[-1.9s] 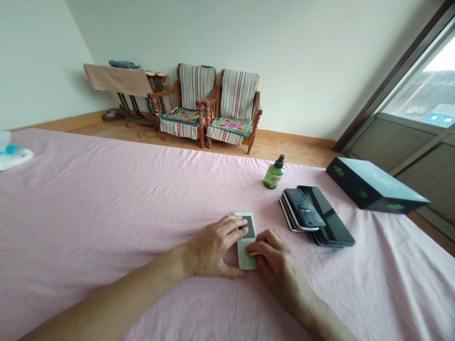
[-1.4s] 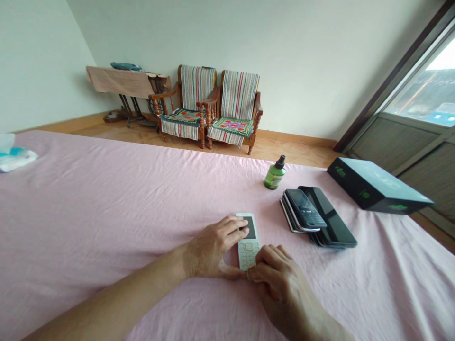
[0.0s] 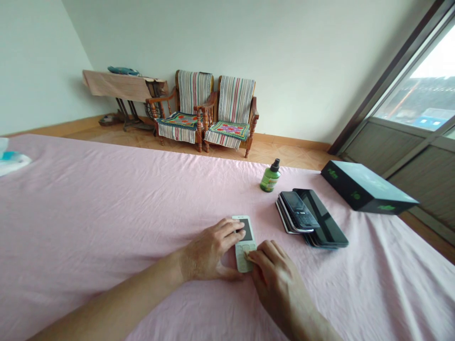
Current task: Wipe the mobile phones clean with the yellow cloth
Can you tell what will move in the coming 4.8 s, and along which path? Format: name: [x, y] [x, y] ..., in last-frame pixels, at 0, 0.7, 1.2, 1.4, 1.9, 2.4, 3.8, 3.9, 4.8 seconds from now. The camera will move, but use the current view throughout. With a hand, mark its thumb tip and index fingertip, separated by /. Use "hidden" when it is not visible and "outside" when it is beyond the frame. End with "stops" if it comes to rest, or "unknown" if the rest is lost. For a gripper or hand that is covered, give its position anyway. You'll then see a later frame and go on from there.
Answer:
yellow cloth: [250, 258] [255, 248] [268, 255] [270, 251] [265, 253] [252, 249] [261, 258] [268, 256] [266, 254]
right hand: [257, 262]/[248, 267] [262, 250]/[249, 250] [266, 252]/[257, 259] [267, 249]/[259, 251] [263, 252]/[251, 254] [259, 250]/[246, 252] [259, 252]/[254, 263] [264, 249]/[255, 258] [267, 251]/[257, 255]

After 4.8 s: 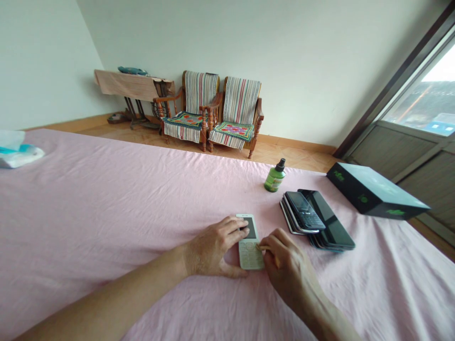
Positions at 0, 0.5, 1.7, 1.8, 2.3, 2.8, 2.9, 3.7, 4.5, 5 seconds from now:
white keypad phone: [249, 241] [249, 241] [249, 241] [249, 241] [249, 241] [249, 241] [249, 241] [241, 225] [237, 222] [238, 228]
yellow cloth: [270, 253] [263, 247] [255, 247] [255, 247] [280, 253] [284, 258] [282, 257] [275, 251] [263, 214] [264, 221]
left hand: [249, 281]/[254, 237] [248, 282]/[252, 234] [247, 281]/[255, 236] [247, 281]/[253, 236] [247, 277]/[253, 232] [246, 274]/[253, 232] [244, 274]/[252, 231] [234, 234]/[242, 231] [229, 232]/[231, 236] [227, 236]/[230, 241]
right hand: [270, 250]/[260, 253] [265, 244]/[255, 248] [262, 249]/[251, 256] [262, 249]/[248, 251] [278, 253]/[268, 255] [277, 254]/[269, 256] [273, 248]/[268, 250] [266, 233]/[268, 239] [262, 209]/[251, 205] [263, 216]/[252, 208]

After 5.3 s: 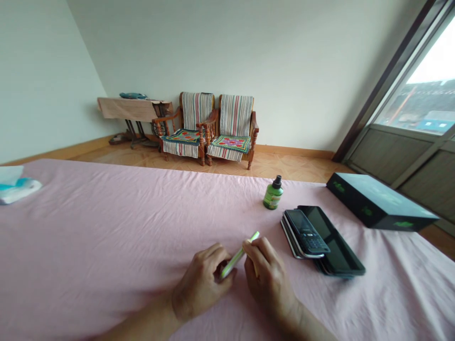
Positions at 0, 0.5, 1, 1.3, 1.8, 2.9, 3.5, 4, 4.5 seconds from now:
white keypad phone: [240, 255] [240, 252] [237, 255] [239, 254] [239, 248] [232, 244] stops
yellow cloth: [255, 263] [225, 266] [264, 245] [263, 250] [268, 247] [257, 254] [255, 252] [256, 250] [253, 264]
left hand: [227, 269]/[230, 274] [229, 270]/[229, 274] [228, 267]/[230, 270] [228, 266]/[229, 271] [231, 260]/[232, 265] [224, 251]/[238, 239] [226, 251]/[238, 243] [227, 246]/[232, 239] [232, 249]/[232, 244]
right hand: [253, 257]/[239, 250] [229, 283]/[216, 281] [260, 240]/[251, 235] [263, 237]/[254, 232] [265, 236]/[257, 235] [255, 239]/[248, 242] [255, 247]/[247, 254] [257, 241]/[246, 233] [250, 247]/[243, 245]

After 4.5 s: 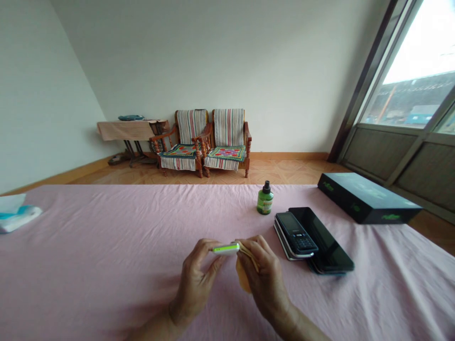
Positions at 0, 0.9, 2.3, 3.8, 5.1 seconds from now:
yellow cloth: [245, 268] [243, 270] [241, 276] [255, 254] [252, 270]
left hand: [225, 256]/[225, 251] [215, 265]/[221, 261] [213, 260]/[217, 247] [213, 247]/[216, 245] [218, 253]/[223, 247]
right hand: [241, 252]/[234, 250] [241, 256]/[233, 249] [240, 256]/[228, 250] [254, 250]/[248, 257] [257, 257]/[249, 256]

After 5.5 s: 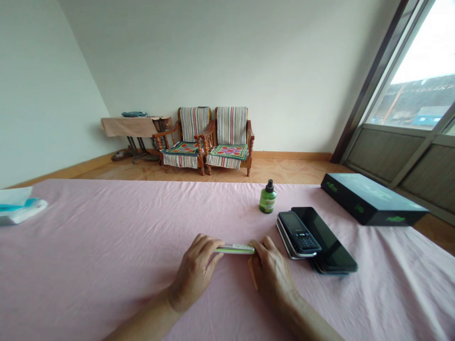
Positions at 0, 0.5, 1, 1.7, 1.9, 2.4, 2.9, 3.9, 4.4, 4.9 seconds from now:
white keypad phone: [233, 249] [235, 250] [235, 250] [234, 249] [235, 249] [237, 252] [249, 284] stops
yellow cloth: [253, 271] [253, 271] [253, 271] [254, 271] [254, 272] [259, 252] [264, 267] [273, 290] [271, 288] [275, 285]
left hand: [220, 251]/[226, 248] [220, 254]/[231, 252] [220, 253]/[224, 256] [216, 252]/[224, 251] [215, 251]/[224, 251] [215, 260]/[225, 259] [228, 267]/[236, 272] [231, 274]/[236, 272] [238, 285]/[247, 247] [236, 280]/[243, 256]
right hand: [259, 254]/[251, 255] [259, 254]/[250, 254] [259, 253]/[251, 254] [259, 255]/[250, 255] [257, 253]/[250, 256] [260, 240]/[252, 237] [261, 250]/[254, 247] [269, 271]/[261, 274] [271, 270]/[261, 276] [275, 268]/[263, 272]

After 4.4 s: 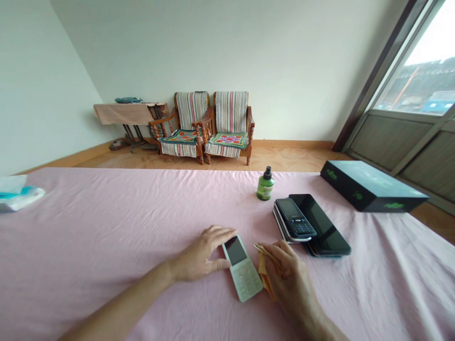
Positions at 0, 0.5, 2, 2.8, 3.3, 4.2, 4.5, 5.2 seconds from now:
white keypad phone: [241, 266] [241, 265] [247, 260] [247, 266] [246, 265] [246, 266] [247, 272] [247, 276]
yellow cloth: [264, 270] [268, 267] [274, 273] [270, 286] [271, 286] [269, 290] stops
left hand: [232, 268]/[242, 233] [231, 263]/[238, 241] [232, 252]/[229, 246] [247, 263]/[247, 268] [244, 259]/[242, 268] [242, 258]/[241, 268] [245, 263]/[241, 273] [248, 267]/[241, 276]
right hand: [265, 254]/[255, 259] [268, 252]/[257, 255] [266, 247]/[259, 253] [256, 261]/[248, 261] [256, 263]/[246, 262] [256, 260]/[244, 266] [257, 257]/[248, 269] [256, 258]/[245, 263]

